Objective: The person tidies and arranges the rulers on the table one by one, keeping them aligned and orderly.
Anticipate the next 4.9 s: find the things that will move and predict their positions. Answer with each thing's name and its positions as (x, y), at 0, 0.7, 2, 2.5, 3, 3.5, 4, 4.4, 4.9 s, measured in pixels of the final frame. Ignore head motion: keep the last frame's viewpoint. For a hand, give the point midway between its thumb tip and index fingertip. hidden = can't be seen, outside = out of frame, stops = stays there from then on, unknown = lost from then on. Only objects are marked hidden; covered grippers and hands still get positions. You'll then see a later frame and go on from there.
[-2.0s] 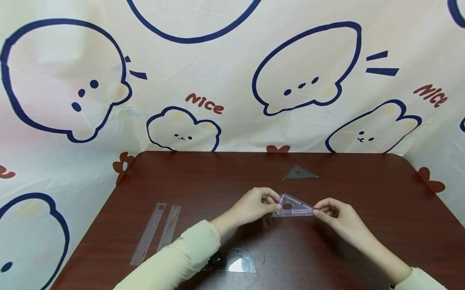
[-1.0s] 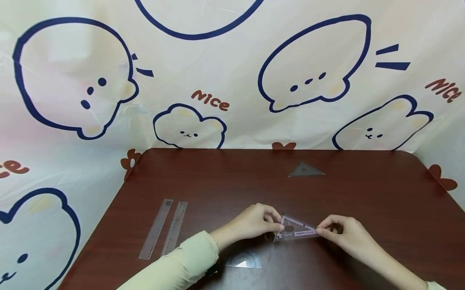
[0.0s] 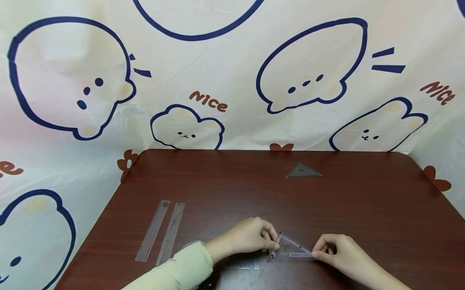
clear purple-tinted set square: (289, 249) (286, 257) stops
left hand: (273, 247) (271, 254) (271, 250) (272, 249) (273, 242) (275, 233) (277, 223) (277, 217) (276, 210)
right hand: (308, 256) (304, 261) (303, 263) (303, 263) (303, 262) (301, 253) (296, 242) (296, 233) (297, 223)

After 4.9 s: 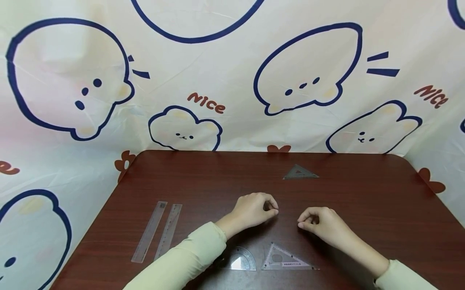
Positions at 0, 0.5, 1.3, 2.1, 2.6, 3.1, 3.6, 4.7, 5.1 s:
left hand: (273, 211) (273, 204) (275, 193) (278, 183) (279, 181) (282, 178) (283, 177) stops
right hand: (294, 224) (295, 215) (301, 203) (302, 192) (304, 185) (307, 180) (307, 175) stops

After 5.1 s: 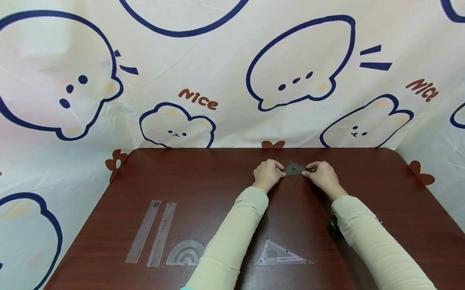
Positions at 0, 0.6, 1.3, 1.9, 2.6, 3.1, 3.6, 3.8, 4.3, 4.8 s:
gray transparent set square: (294, 169) (293, 169) (293, 168) (294, 168) (296, 169) (298, 168) (301, 169) (302, 170) (305, 172) (307, 175)
left hand: (280, 172) (281, 173) (281, 173) (281, 173) (282, 172) (283, 171) (286, 172) (287, 173) (289, 174) (292, 178)
right hand: (300, 170) (300, 170) (300, 170) (302, 168) (304, 168) (307, 168) (310, 170) (310, 170) (314, 173) (316, 176)

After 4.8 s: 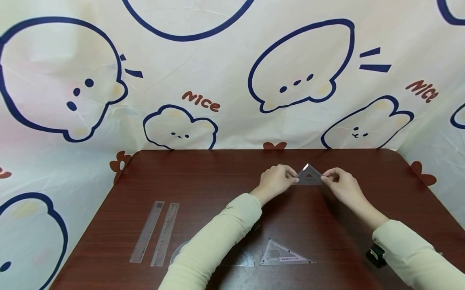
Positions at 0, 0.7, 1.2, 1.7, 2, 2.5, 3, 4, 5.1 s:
gray transparent set square: (309, 176) (312, 181) (316, 184) (319, 188) (321, 191) (325, 195) (329, 200) (333, 217) (337, 239)
left hand: (294, 178) (296, 184) (300, 187) (303, 191) (305, 194) (309, 198) (313, 203) (319, 219) (323, 242)
right hand: (318, 176) (322, 181) (326, 185) (329, 189) (331, 193) (335, 197) (339, 201) (344, 218) (346, 236)

